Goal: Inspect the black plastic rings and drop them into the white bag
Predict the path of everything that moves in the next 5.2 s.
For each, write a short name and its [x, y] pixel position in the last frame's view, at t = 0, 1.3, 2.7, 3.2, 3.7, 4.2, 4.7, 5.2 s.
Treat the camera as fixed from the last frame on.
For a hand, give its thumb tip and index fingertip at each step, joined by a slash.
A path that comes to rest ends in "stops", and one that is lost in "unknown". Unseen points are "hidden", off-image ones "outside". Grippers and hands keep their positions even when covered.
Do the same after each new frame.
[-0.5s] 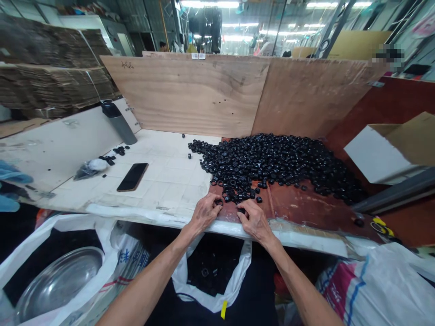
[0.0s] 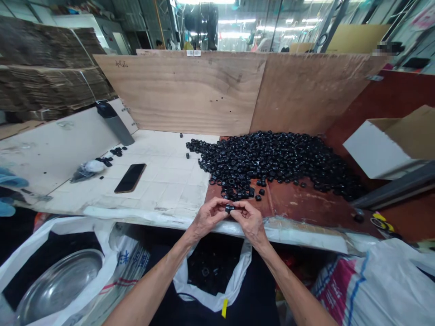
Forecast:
black plastic ring: [229, 209] [229, 210] [231, 220] [225, 228] [224, 231] [221, 238] hidden hidden
left hand: [229, 213]/[231, 203] [231, 215]/[230, 206] [231, 226]/[232, 217] [226, 234]/[225, 224] [224, 239]/[225, 229] [219, 242]/[225, 234] [214, 246]/[221, 238] [228, 199]/[229, 197]
right hand: [232, 211]/[233, 206] [233, 211]/[231, 204] [234, 222]/[232, 220] [230, 231]/[227, 228] [229, 231]/[227, 235] unknown

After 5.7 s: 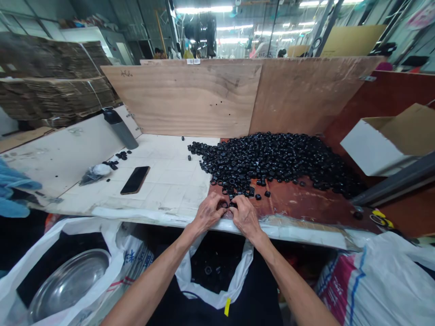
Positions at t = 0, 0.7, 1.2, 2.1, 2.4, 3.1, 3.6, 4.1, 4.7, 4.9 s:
black plastic ring: [232, 206] [227, 206] [227, 207] [227, 207] [226, 208] [225, 205] [224, 205] [227, 212] [223, 221] [224, 225]
left hand: [224, 208]/[226, 202] [225, 211]/[227, 204] [225, 212]/[226, 204] [226, 211]/[226, 207] [225, 210]/[226, 205] [224, 208]/[225, 205] [223, 207]/[224, 204] [226, 215]/[226, 212] [222, 225]/[223, 222] [221, 229]/[222, 226]
right hand: [235, 207]/[231, 203] [232, 208]/[230, 204] [232, 209]/[228, 204] [230, 210]/[227, 210] [230, 209]/[227, 207] [228, 206]/[227, 199] [226, 212]/[227, 214] [230, 213]/[226, 214] [226, 224]/[225, 227] [227, 226]/[225, 228]

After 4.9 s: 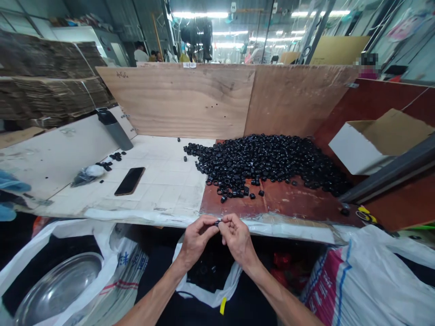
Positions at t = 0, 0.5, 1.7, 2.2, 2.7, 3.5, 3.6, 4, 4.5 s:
black plastic ring: [219, 222] [215, 236] hidden hidden hidden hidden hidden hidden hidden
left hand: [217, 226]/[217, 223] [213, 239]/[214, 237] [220, 206]/[221, 199] [217, 203]/[218, 198] [212, 200]/[212, 195] [218, 206]/[219, 200] stops
right hand: [222, 223]/[220, 225] [220, 234]/[220, 236] [227, 206]/[225, 200] [223, 203]/[222, 201] [222, 205]/[222, 201] [223, 203]/[222, 198] [223, 203]/[222, 198] [222, 206]/[221, 209] [223, 205]/[221, 209]

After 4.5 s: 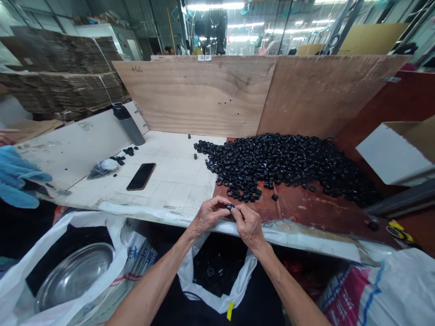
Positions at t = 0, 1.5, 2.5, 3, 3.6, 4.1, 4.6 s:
black plastic ring: [230, 207] [226, 225] hidden hidden hidden hidden hidden
black plastic ring: hidden hidden [238, 202] [231, 203] stops
left hand: [230, 212]/[230, 206] [224, 230]/[227, 224] [226, 204]/[228, 197] [230, 208]/[231, 201] [231, 205]/[229, 200] [232, 208]/[232, 202] [231, 208]/[232, 203]
right hand: [235, 210]/[233, 214] [229, 227]/[229, 230] [239, 203]/[237, 202] [234, 206]/[232, 202] [235, 205]/[232, 199] [235, 206]/[233, 200] [235, 206]/[232, 204]

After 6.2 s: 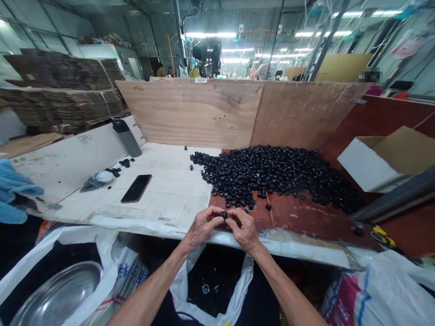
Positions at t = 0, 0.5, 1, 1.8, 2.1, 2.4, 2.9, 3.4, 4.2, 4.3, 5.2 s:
black plastic ring: [224, 215] [219, 232] hidden hidden hidden hidden hidden hidden hidden hidden hidden
black plastic ring: hidden hidden hidden [233, 208] [226, 209] stops
left hand: [224, 218]/[225, 214] [219, 236]/[222, 232] [230, 210]/[227, 207] [225, 212]/[225, 206] [226, 213]/[226, 207] [226, 214]/[226, 208] [226, 214]/[225, 207] [227, 214]/[227, 210] [227, 217]/[226, 213] [227, 216]/[226, 213] [227, 214]/[227, 209]
right hand: [229, 219]/[227, 217] [222, 236]/[220, 236] [244, 214]/[242, 210] [231, 211]/[233, 205] [229, 212]/[229, 210] [231, 210]/[230, 207] [231, 212]/[229, 208] [229, 212]/[227, 212] [230, 212]/[227, 209] [229, 212]/[227, 216] [231, 211]/[230, 214]

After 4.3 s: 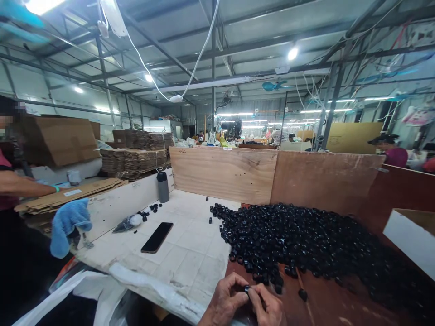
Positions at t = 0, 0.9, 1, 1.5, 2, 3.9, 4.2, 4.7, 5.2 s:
left hand: [250, 297]/[249, 291] [250, 293]/[250, 286] [250, 292]/[250, 285] [251, 296]/[252, 288] outside outside outside [261, 291]/[264, 281] [258, 294]/[262, 286]
right hand: [253, 290]/[250, 298] [255, 290]/[253, 294] [254, 292]/[252, 291] [254, 292]/[253, 291] outside outside outside [280, 294]/[279, 283] [274, 293]/[269, 287]

